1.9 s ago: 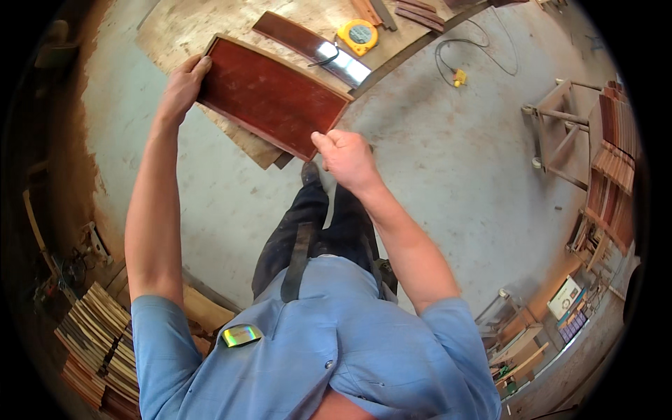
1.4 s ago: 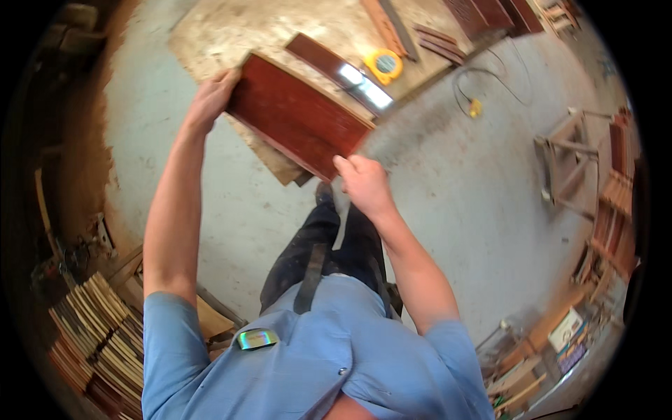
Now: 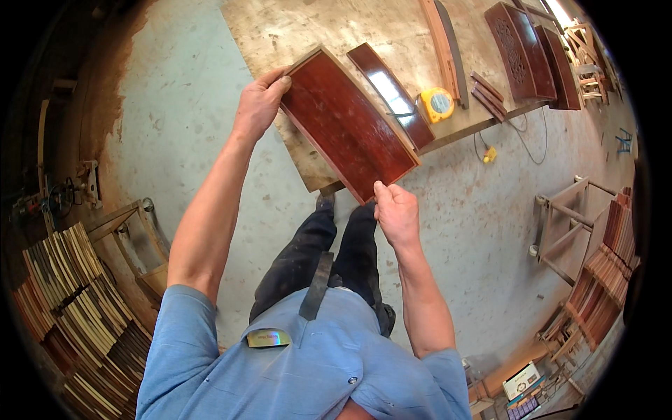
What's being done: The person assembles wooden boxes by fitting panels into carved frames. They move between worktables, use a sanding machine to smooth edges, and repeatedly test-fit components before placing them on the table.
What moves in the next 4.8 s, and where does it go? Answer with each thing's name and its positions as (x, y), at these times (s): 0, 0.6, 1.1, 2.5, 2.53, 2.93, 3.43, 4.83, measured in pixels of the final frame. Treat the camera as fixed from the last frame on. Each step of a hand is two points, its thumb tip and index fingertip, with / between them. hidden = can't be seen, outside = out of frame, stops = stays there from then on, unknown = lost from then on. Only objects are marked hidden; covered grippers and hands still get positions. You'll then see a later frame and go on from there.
red-brown lacquered wooden drawer box: (346, 124) (348, 124) (344, 124) (344, 127) (343, 127) (341, 126) (331, 120) (327, 122)
left hand: (287, 78)/(288, 70) (287, 79)/(289, 70) (295, 86)/(294, 73) (278, 71)/(280, 66) stops
right hand: (378, 183)/(379, 206) (377, 183)/(379, 205) (376, 182)/(377, 205) (371, 179)/(373, 199) (371, 179)/(372, 199) (360, 194)/(364, 211) (382, 195)/(373, 192) (390, 191)/(373, 190)

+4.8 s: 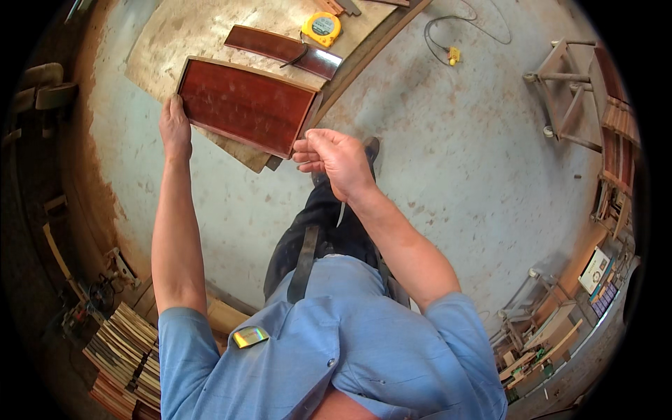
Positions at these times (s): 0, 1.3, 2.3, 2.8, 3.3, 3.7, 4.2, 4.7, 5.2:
red-brown lacquered wooden drawer box: (247, 106) (256, 98) (231, 99) (235, 98) (232, 105) (234, 106) (236, 107) (245, 109) (243, 110)
left hand: (175, 96)/(186, 96) (178, 96)/(180, 90) (248, 133)/(237, 125) (222, 137)/(216, 127) (287, 173)/(276, 166) (276, 165)/(289, 167) (272, 161)/(285, 164) (270, 154)/(288, 159) (270, 156)/(286, 162)
right hand: (314, 132)/(301, 140) (333, 139)/(326, 143) (365, 86)/(361, 95) (302, 55)/(300, 58) (207, 50)/(203, 51) (208, 51)/(197, 57) (208, 52)/(197, 57) (204, 51)/(201, 51) (202, 52)/(203, 51)

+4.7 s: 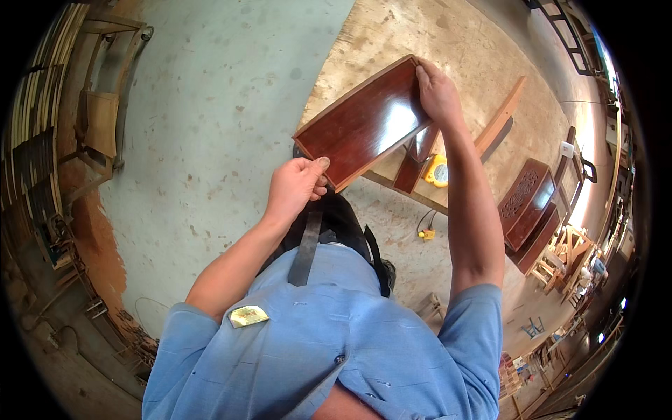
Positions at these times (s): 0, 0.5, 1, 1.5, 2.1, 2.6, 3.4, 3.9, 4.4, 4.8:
left hand: (324, 159)/(323, 175) (322, 157)/(319, 173) (320, 158)/(316, 173) (303, 150)/(298, 163) (299, 138)/(295, 150) (303, 151)/(299, 164) (277, 291)/(277, 290) (222, 308)/(224, 307) (226, 316)/(226, 316) (170, 299)/(170, 301)
right hand: (420, 67)/(416, 57) (419, 65)/(416, 59) (421, 65)/(422, 61) (399, 221)/(398, 217) (404, 249)/(402, 244) (403, 261)/(398, 258) (403, 216)/(401, 217) (269, 211)/(268, 212) (147, 221)/(152, 215) (104, 232)/(107, 226)

